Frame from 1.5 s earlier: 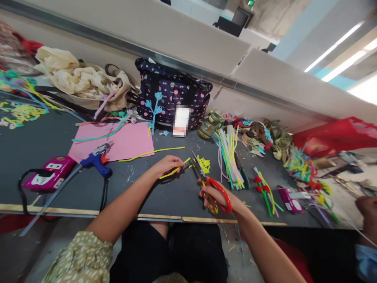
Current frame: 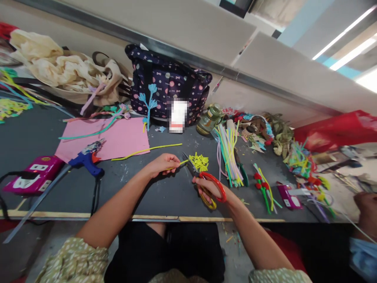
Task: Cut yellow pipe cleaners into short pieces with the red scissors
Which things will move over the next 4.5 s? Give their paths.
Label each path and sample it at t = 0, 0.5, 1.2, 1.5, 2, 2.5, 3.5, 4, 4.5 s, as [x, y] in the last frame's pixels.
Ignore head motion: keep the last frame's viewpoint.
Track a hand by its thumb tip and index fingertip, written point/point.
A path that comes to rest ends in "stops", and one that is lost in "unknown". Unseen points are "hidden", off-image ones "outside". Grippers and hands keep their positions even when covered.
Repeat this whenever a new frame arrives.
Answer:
right hand: [195, 179]/[195, 186] [195, 181]/[193, 183] [205, 194]/[198, 180] [201, 193]/[195, 189] [197, 192]/[192, 186] [197, 191]/[192, 184] [194, 184]/[190, 182] [197, 189]/[192, 179] [201, 196]/[195, 181]

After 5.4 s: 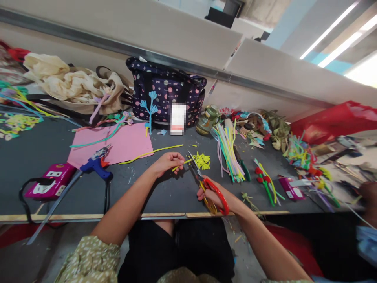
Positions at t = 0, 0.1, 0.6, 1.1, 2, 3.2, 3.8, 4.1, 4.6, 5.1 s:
right hand: [204, 193]/[197, 184] [203, 192]/[196, 182] [203, 191]/[196, 184] [201, 185]/[195, 177] [198, 184]/[192, 179] [201, 194]/[195, 183] [200, 192]/[195, 185] [200, 193]/[195, 187] [200, 190]/[194, 183] [200, 186]/[194, 179]

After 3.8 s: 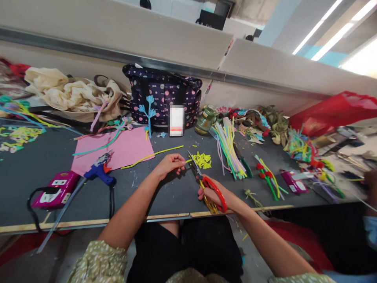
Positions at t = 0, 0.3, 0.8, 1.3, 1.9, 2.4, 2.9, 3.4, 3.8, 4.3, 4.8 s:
right hand: [203, 192]/[197, 184] [203, 192]/[198, 187] [202, 190]/[197, 183] [203, 185]/[196, 178] [200, 184]/[195, 178] [201, 187]/[196, 182] [201, 190]/[197, 178] stops

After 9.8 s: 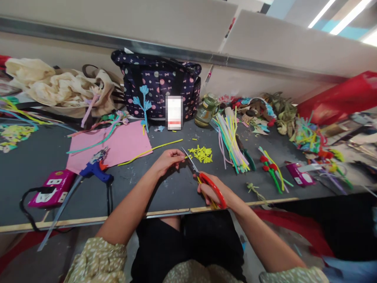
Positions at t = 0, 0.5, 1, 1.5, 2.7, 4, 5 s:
red and yellow scissors: [200, 176] [199, 175] [203, 178] [213, 173] [211, 176] [217, 171] [211, 170]
yellow pipe cleaner: [150, 149] [150, 149] [150, 149] [150, 149] [150, 149] [150, 151] [159, 153]
left hand: [187, 158]/[184, 158] [187, 157]/[184, 157] [186, 156]/[185, 156] [169, 133]/[167, 132] [178, 134]/[178, 136] [161, 154]/[162, 150] [162, 152]/[163, 151]
right hand: [202, 188]/[194, 182] [199, 184]/[192, 177] [204, 186]/[197, 180] [212, 177]/[204, 173] [209, 180]/[202, 174] [215, 174]/[205, 166] [209, 170]/[207, 176]

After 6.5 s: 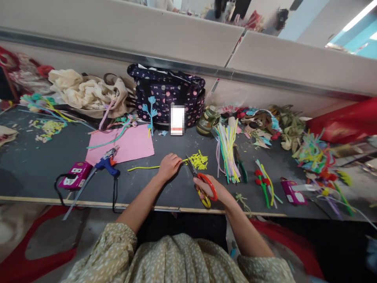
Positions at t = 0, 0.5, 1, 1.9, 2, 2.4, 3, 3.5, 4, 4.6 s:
right hand: [194, 179]/[198, 189] [194, 178]/[197, 187] [194, 178]/[197, 186] [193, 179]/[196, 184] [193, 179]/[196, 184] [193, 179]/[195, 183] [195, 186]/[192, 182] [194, 188]/[191, 183] [192, 188]/[189, 183] [192, 186]/[189, 184]

